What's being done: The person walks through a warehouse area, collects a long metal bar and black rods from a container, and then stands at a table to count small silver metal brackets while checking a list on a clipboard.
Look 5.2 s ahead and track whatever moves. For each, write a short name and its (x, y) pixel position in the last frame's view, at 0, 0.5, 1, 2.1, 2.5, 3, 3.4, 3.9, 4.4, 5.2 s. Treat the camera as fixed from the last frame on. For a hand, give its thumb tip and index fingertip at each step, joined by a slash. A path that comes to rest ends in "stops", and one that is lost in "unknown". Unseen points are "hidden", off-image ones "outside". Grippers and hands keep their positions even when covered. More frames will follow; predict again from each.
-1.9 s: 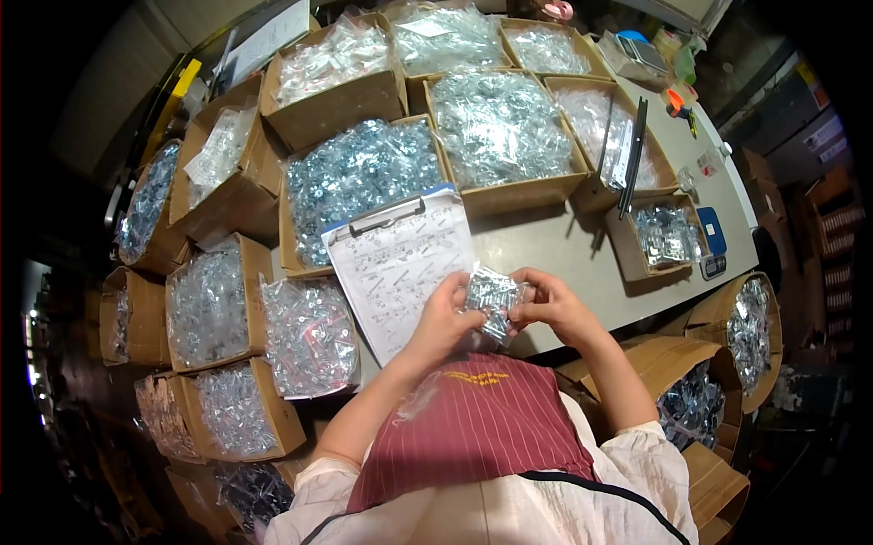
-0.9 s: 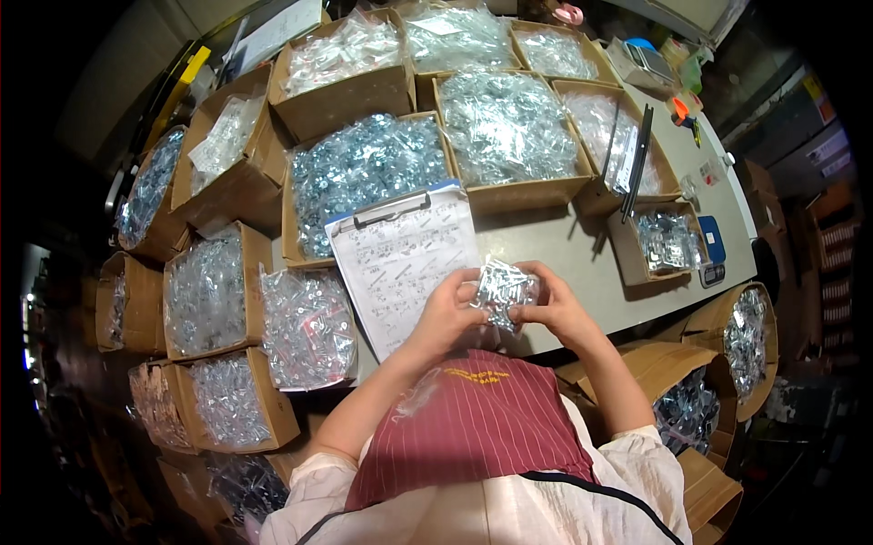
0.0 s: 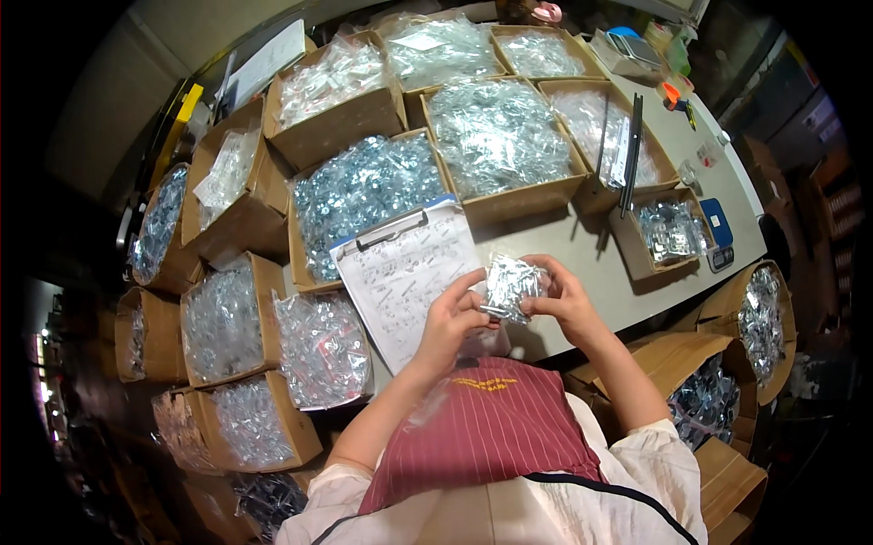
left hand: (484, 318)/(487, 276) (487, 309)/(489, 279) (483, 302)/(478, 278) (491, 308)/(483, 284) (491, 308)/(484, 284) (492, 310)/(486, 287) (492, 310)/(488, 286) (491, 309)/(486, 285) (489, 306)/(489, 297) (488, 307)/(491, 304)

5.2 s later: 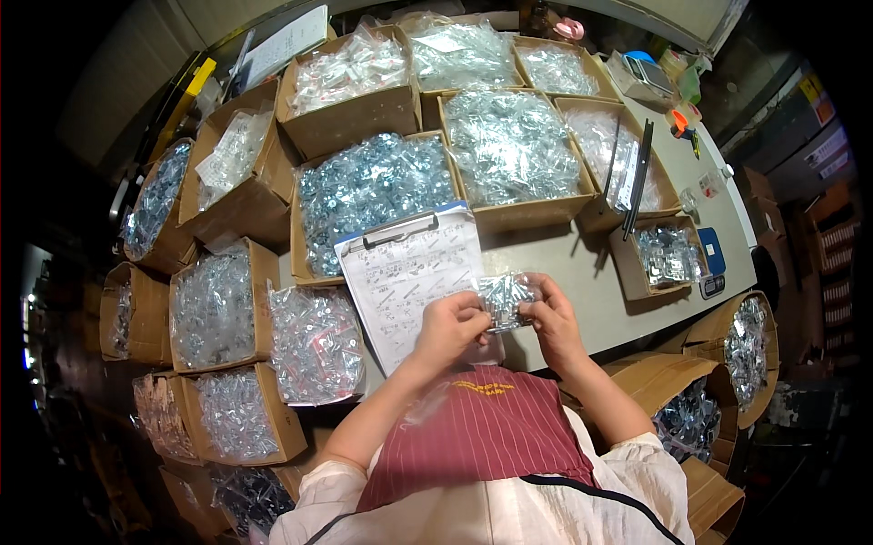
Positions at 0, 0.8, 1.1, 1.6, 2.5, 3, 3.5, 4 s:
right hand: (526, 308)/(518, 281) (526, 308)/(518, 281) (523, 311)/(515, 285) (521, 310)/(515, 280) (515, 316)/(508, 287) stops

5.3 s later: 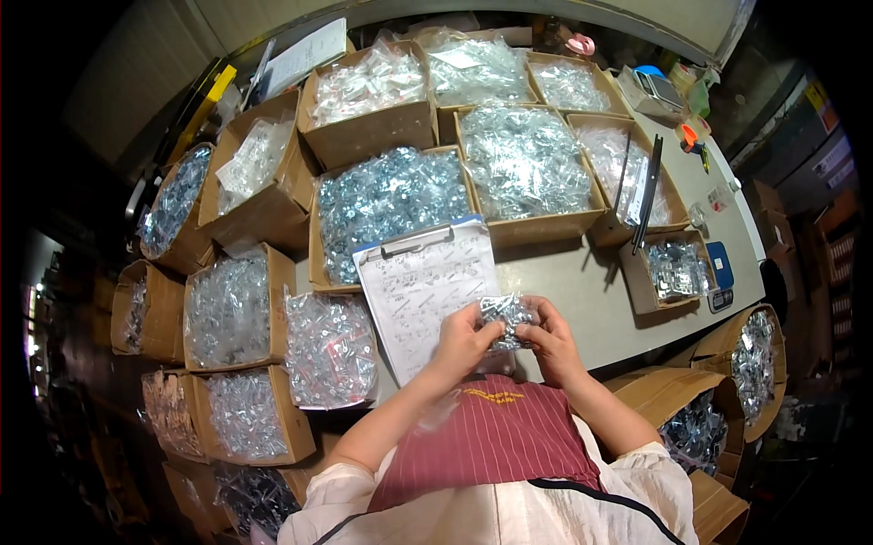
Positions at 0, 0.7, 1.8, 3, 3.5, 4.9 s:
small clear bag of silver metal parts: (507, 322) (507, 322) (511, 324) (511, 324) (510, 324) (517, 341)
left hand: (501, 325)/(503, 318) (503, 325)/(506, 316) (508, 330)/(509, 318) (508, 329)/(510, 317) (508, 329)/(510, 316) (519, 344)/(518, 333)
right hand: (522, 329)/(519, 303) (526, 326)/(520, 302) (524, 331)/(520, 302) (530, 320)/(522, 304) (536, 321)/(525, 308) (537, 324)/(529, 322)

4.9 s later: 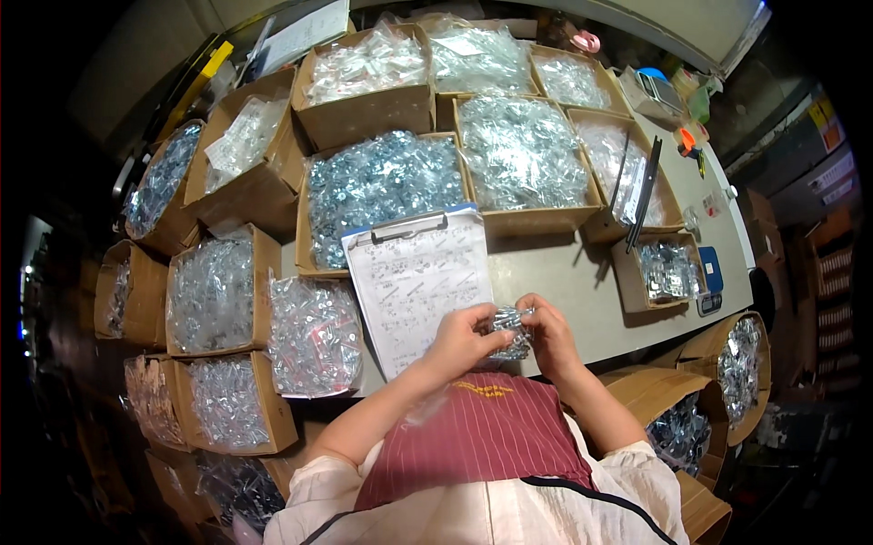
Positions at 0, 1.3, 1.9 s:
small clear bag of silver metal parts: (507, 334) (495, 342) (502, 311)
left hand: (509, 337)/(508, 326) (485, 317)/(493, 329) (485, 312)/(488, 300)

